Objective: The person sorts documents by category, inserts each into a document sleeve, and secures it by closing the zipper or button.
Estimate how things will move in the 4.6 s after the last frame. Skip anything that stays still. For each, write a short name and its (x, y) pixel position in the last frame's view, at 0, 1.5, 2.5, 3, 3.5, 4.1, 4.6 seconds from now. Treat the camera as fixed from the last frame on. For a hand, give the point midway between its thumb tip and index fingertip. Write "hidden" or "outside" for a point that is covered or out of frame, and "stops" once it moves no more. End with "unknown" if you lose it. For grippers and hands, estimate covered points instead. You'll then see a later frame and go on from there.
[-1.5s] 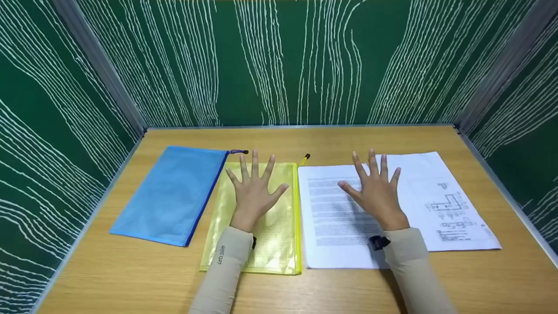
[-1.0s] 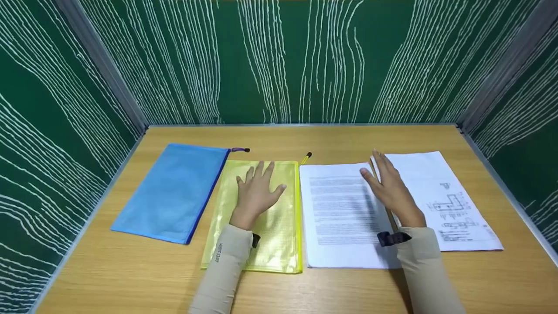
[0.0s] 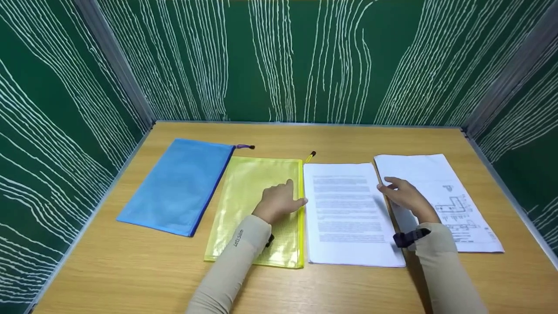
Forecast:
stack of printed text pages: (348, 212) (347, 211) (348, 205) (353, 202) (351, 205) (350, 204) (347, 201)
left hand: (310, 188) (305, 192) (300, 191) stops
right hand: (391, 180) (386, 197) (390, 190) (395, 189) (394, 188) stops

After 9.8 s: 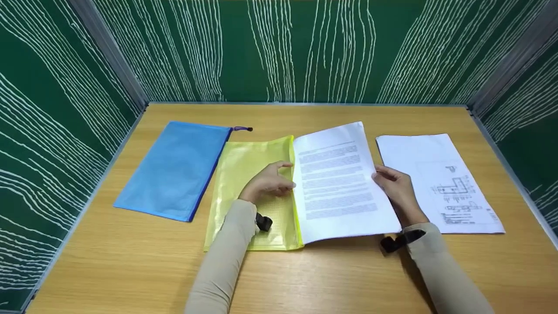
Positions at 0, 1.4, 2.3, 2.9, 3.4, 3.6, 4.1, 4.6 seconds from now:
stack of printed text pages: (337, 182) (336, 186) (335, 184) (332, 184) (330, 185) (328, 186) (323, 187) (323, 186)
right hand: (385, 167) (380, 168) (378, 185) (376, 185) (371, 186) (368, 188) (363, 188) (366, 184)

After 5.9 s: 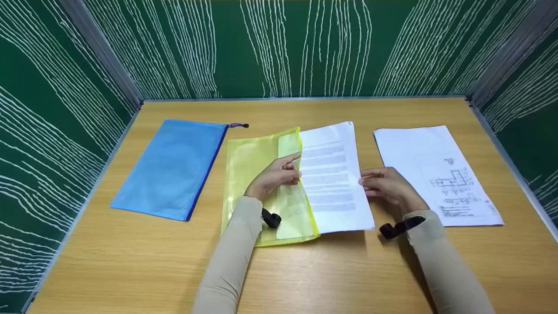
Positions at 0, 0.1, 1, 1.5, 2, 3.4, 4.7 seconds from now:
stack of printed text pages: (323, 179) (323, 179) (327, 180) (324, 182) (319, 182) (303, 181) (297, 183)
left hand: (313, 161) (313, 160) (322, 163) (327, 162) (326, 162) stops
right hand: (369, 176) (370, 175) (371, 172) (367, 173) (361, 176) (345, 182) (344, 175)

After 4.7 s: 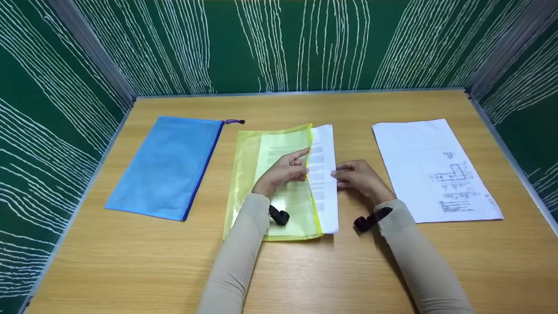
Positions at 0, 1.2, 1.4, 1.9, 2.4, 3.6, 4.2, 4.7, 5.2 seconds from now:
stack of printed text pages: (296, 180) (282, 184) (282, 185) (277, 184) (270, 181) stops
left hand: (321, 157) (327, 160) (330, 161) (326, 161) (317, 161) (316, 138) unknown
right hand: (343, 171) (329, 174) (327, 173) (323, 172) (322, 167) (334, 131) (326, 133) (331, 135) (331, 143)

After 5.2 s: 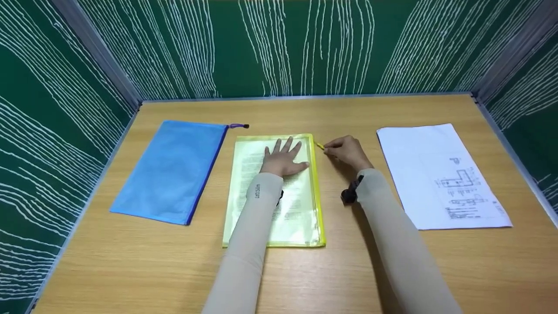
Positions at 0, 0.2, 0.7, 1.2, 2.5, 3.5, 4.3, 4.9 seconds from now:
right hand: (335, 148) (336, 149) (337, 150) (342, 153) (349, 171) (359, 190) (369, 207) (375, 218)

